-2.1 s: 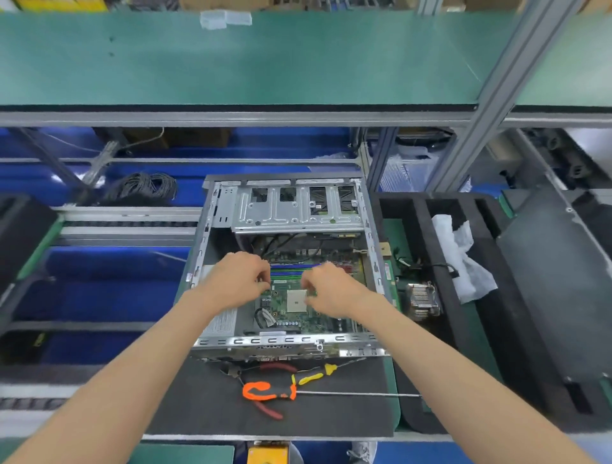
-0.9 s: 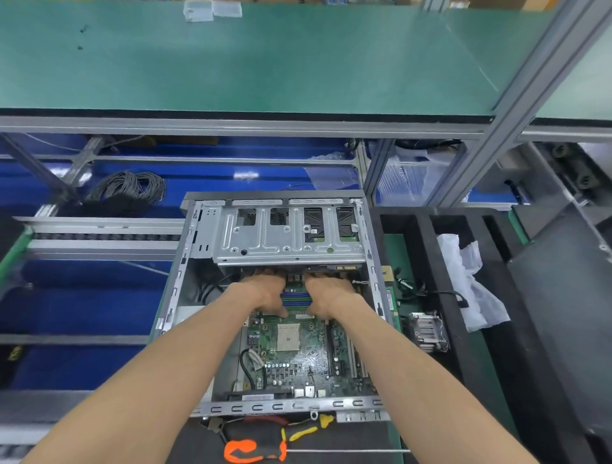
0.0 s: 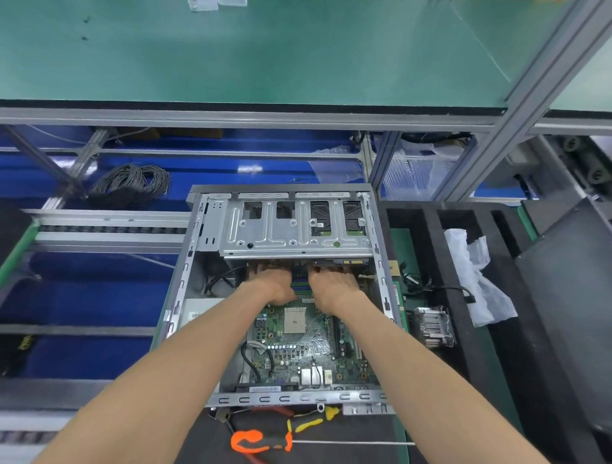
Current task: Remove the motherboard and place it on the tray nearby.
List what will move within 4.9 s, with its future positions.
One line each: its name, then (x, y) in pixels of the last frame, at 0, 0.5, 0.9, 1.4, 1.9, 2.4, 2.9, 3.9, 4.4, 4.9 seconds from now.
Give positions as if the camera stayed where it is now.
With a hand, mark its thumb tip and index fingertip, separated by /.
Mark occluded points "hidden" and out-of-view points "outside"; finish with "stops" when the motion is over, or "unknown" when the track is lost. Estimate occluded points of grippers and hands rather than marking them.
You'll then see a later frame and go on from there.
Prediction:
green motherboard: (306, 327) (307, 324) (311, 322) (313, 319) (313, 320) (313, 314) stops
left hand: (294, 293)/(284, 283) (280, 308)/(266, 282) (277, 308)/(252, 282) (280, 300)/(253, 281) (272, 294)/(259, 284) (283, 281)/(263, 281) (258, 280)/(250, 273) (263, 276)/(248, 270) (275, 280)/(258, 277) (273, 283)/(264, 284)
right hand: (326, 291)/(309, 262) (330, 355)/(313, 347) (326, 366)/(313, 354) (322, 356)/(315, 359) (317, 355)/(307, 352) (312, 350)/(297, 346) (318, 359)/(301, 340) (271, 343)/(286, 338) (269, 344)/(273, 332) (257, 338)/(263, 344)

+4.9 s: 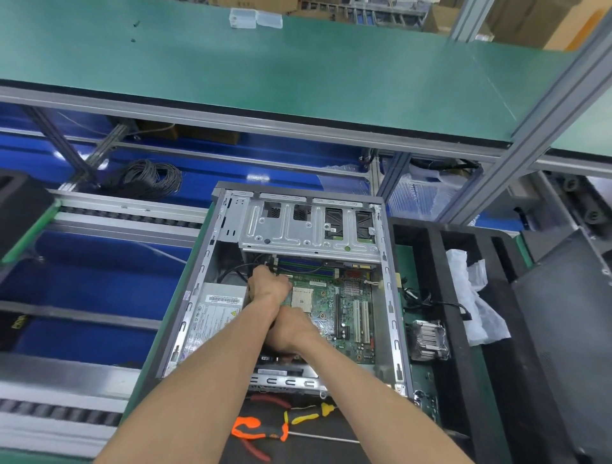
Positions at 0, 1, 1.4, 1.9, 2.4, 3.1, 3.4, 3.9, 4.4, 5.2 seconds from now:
right hand: (263, 329)/(269, 336) (266, 330)/(273, 337) (269, 331)/(272, 337) (267, 336)/(272, 337) (270, 333)/(273, 340) (269, 325)/(273, 334) (270, 327)/(273, 337) (275, 325)/(278, 334) (297, 333)/(291, 333) (331, 360)/(338, 367)

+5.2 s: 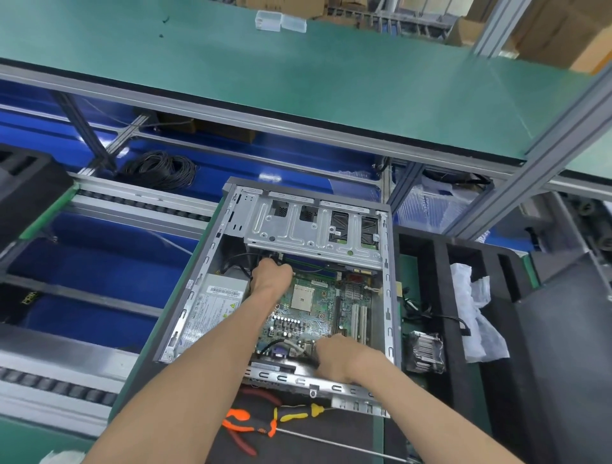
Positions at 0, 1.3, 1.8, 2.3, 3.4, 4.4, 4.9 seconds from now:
green motherboard: (317, 310) (315, 300) (314, 298) (315, 301) (314, 292) (315, 290) (311, 297)
left hand: (280, 271)/(279, 273) (286, 276)/(273, 269) (299, 298)/(286, 282) (295, 335)/(297, 321) (291, 333)/(286, 346) (278, 304)/(305, 283) (256, 306)/(275, 299)
right hand: (324, 362)/(330, 369) (332, 330)/(327, 325) (336, 327)/(319, 319) (335, 332)/(322, 320) (334, 306)/(322, 291) (331, 320)/(315, 291) (332, 320)/(316, 292)

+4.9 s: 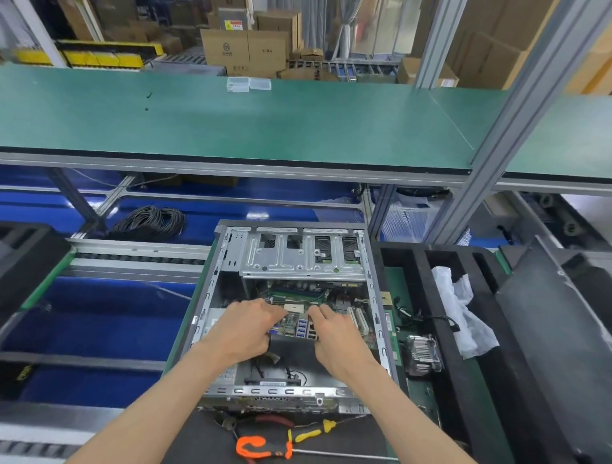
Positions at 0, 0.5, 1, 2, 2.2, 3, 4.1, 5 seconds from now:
green motherboard: (306, 314) (306, 315) (297, 313) (301, 317) (309, 317) (329, 293) (555, 311) (510, 335)
left hand: (258, 330)/(274, 321) (255, 326)/(278, 313) (247, 320)/(275, 304) (260, 291)/(263, 258) (272, 280)/(255, 230) (238, 279)/(253, 263) (486, 299)/(480, 277) (420, 303)/(415, 304)
right hand: (328, 332)/(310, 309) (327, 335)/(308, 311) (317, 326)/(301, 306) (312, 306)/(315, 296) (306, 303)/(320, 292) (333, 265)/(347, 246) (577, 295)/(600, 283) (532, 332)/(534, 330)

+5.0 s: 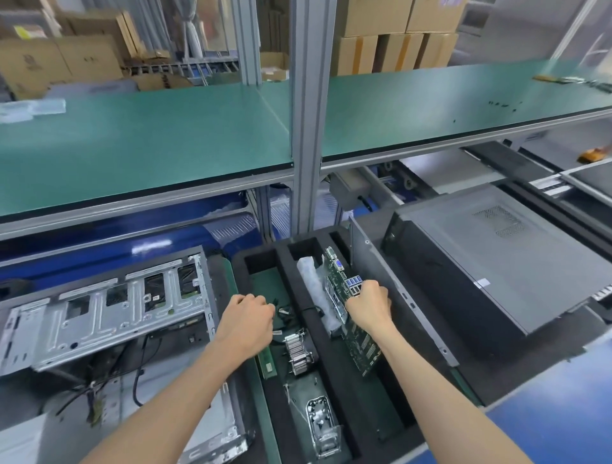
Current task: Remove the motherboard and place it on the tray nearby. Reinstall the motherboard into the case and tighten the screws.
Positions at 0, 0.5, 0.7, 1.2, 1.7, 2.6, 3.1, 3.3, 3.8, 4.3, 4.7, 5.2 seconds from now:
green motherboard: (348, 311) (348, 307) (346, 308) (362, 314) (363, 315) (368, 313) stops
open metal computer case: (115, 368) (115, 368) (115, 368) (115, 368) (115, 368) (126, 389) (123, 377) (123, 357) (121, 344) (115, 356) stops
gray metal side panel: (402, 292) (402, 292) (403, 294) (428, 288) (423, 283) stops
left hand: (267, 313)/(268, 312) (265, 314)/(266, 318) (265, 314)/(267, 318) (265, 312)/(267, 316) (260, 318)/(264, 322) (62, 396)/(43, 364) (49, 387)/(9, 371) (56, 360)/(14, 347) (56, 341)/(16, 330) (87, 391)/(81, 359) outside outside
right hand: (362, 302)/(360, 301) (355, 310)/(366, 278) (364, 306)/(368, 276) (391, 309)/(390, 279) (376, 323)/(383, 299) (195, 361)/(197, 311) (211, 336)/(205, 294) (206, 321)/(201, 281) (195, 317)/(196, 276) (166, 376)/(167, 346) outside/(145, 461) outside

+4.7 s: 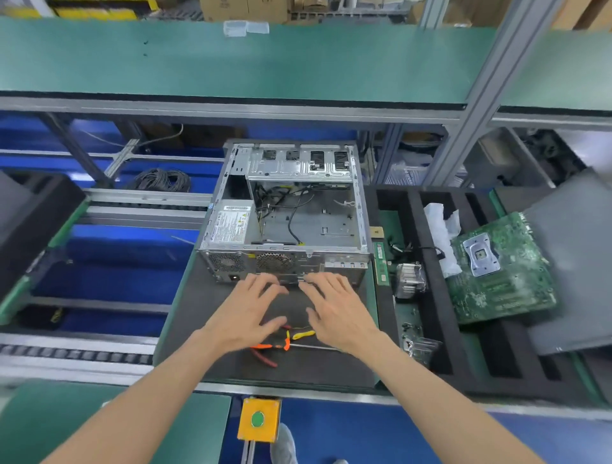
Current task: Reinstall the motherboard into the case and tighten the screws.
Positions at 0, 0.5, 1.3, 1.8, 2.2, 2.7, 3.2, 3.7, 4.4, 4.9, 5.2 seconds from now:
long orange-handled screwdriver: (279, 345) (282, 335) (198, 354) (136, 403) (117, 403) (154, 385) (228, 347) (295, 326) (410, 308) (422, 327) (429, 330)
red-handled cutting pliers: (262, 356) (265, 362) (179, 382) (113, 432) (95, 437) (138, 411) (214, 369) (272, 350) (354, 334) (370, 348) (332, 303)
small yellow-handled screwdriver: (303, 334) (296, 332) (284, 367) (274, 438) (256, 458) (245, 449) (245, 374) (312, 336) (436, 311) (464, 340) (497, 341)
left hand: (284, 317)/(284, 290) (270, 338)/(278, 314) (184, 351)/(196, 349) (119, 408)/(131, 402) (98, 406)/(113, 403) (136, 385)/(153, 381) (218, 346)/(227, 337) (278, 323)/(284, 319) (388, 305)/(386, 307) (411, 337)/(412, 301) (408, 321)/(414, 284)
right hand: (309, 310)/(304, 282) (315, 345)/(307, 317) (284, 374)/(293, 356) (277, 439)/(284, 432) (267, 451)/(252, 416) (256, 446)/(254, 423) (255, 374)/(251, 352) (325, 336)/(326, 327) (430, 317)/(449, 313) (453, 352)/(460, 292) (487, 340)/(486, 289)

